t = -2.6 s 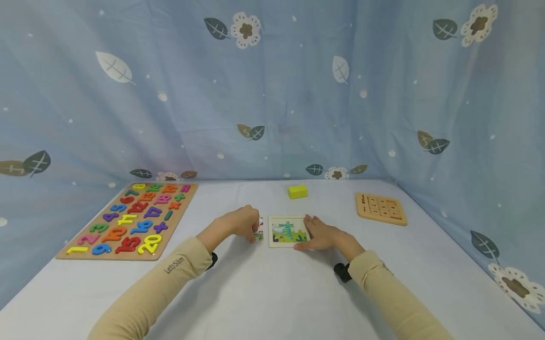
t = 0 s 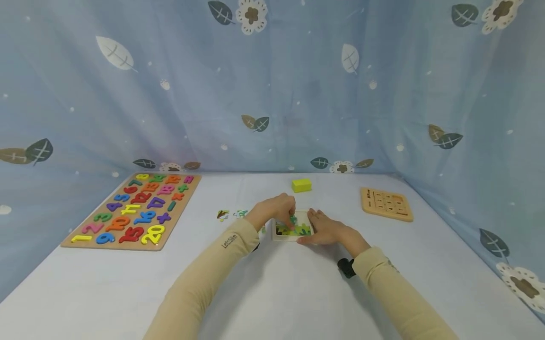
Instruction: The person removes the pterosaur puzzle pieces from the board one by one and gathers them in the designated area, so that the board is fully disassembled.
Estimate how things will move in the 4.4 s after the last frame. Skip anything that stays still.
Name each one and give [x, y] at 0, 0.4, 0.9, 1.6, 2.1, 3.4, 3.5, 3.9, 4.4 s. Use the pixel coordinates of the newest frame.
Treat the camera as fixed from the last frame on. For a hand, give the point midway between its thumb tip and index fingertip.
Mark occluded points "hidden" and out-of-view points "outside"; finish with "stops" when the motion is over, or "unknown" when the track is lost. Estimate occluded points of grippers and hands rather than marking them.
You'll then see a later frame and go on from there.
teal-green pterosaur body puzzle piece: [294, 220] [294, 219] [294, 220] [291, 217] [283, 216] [262, 216] [260, 216] [254, 218] [245, 221]
left hand: [291, 226] [292, 223] [293, 224] [289, 223] [280, 221] [258, 221] [255, 222] [249, 222] [241, 225]

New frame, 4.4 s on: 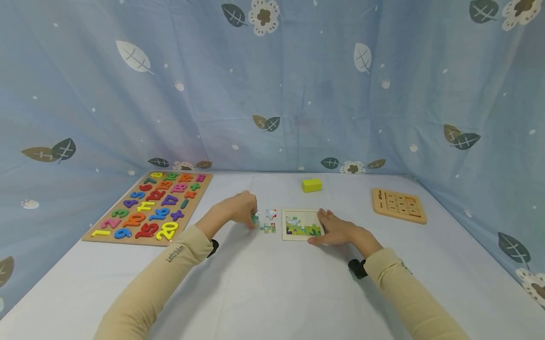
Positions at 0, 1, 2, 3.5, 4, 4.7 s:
left hand: [251, 224] [250, 234] [263, 225] [291, 226] stops

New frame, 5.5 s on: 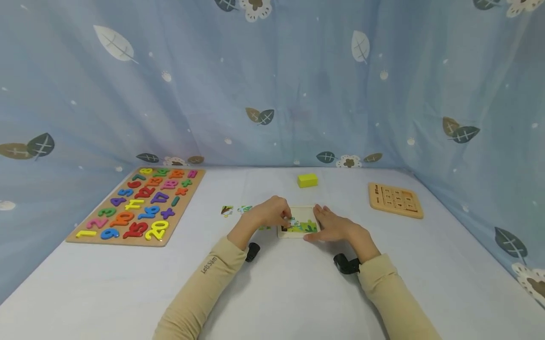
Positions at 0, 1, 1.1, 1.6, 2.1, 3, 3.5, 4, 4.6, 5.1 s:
pale blue and white puzzle piece: [293, 221] [286, 213] [283, 213] [261, 213] [237, 220] [227, 227] stops
left hand: [290, 227] [281, 216] [279, 217] [256, 216] [228, 223] [220, 230] [232, 221] [254, 217] [292, 217] [309, 230]

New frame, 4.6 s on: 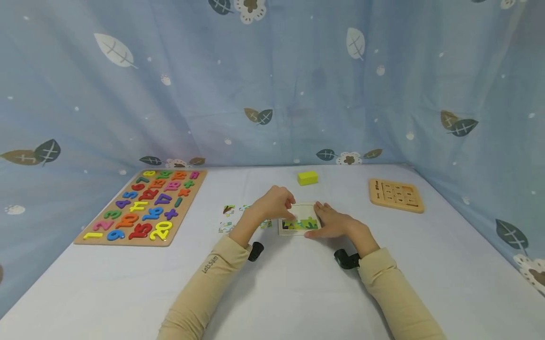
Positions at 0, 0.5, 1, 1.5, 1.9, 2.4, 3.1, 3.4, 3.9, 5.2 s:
green foliage corner puzzle piece: [311, 224] [313, 223] [313, 223] [314, 223] [314, 223] [314, 222] [315, 221] [315, 221] [311, 214] [282, 229]
left hand: [293, 214] [310, 226] [312, 229] [312, 228] [312, 228] [312, 228] [314, 226] [312, 226] [310, 224] [277, 236]
right hand: [309, 220] [308, 220] [307, 222] [306, 223] [308, 221] [306, 221] [306, 232] [307, 231] [306, 220] [310, 221]

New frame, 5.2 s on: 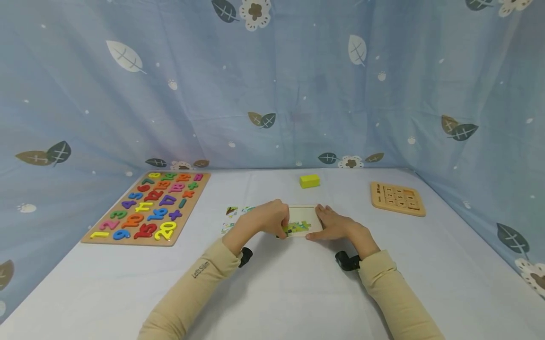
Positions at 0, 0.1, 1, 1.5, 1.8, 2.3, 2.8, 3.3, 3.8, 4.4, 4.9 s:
green foliage corner puzzle piece: [284, 230] [282, 232] [269, 240] stops
left hand: [279, 236] [277, 239] [265, 246] [265, 246] [267, 235] [283, 231] [299, 228] stops

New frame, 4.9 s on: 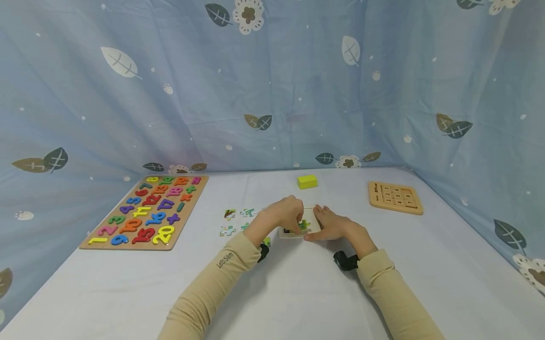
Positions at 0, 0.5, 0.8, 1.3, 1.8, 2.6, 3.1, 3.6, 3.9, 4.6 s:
light green grass edge puzzle piece: [303, 226] [301, 223] [296, 223] [286, 224] [272, 226] [253, 240] [246, 243] stops
left hand: [297, 231] [295, 229] [289, 230] [277, 232] [264, 233] [243, 245] [235, 249] stops

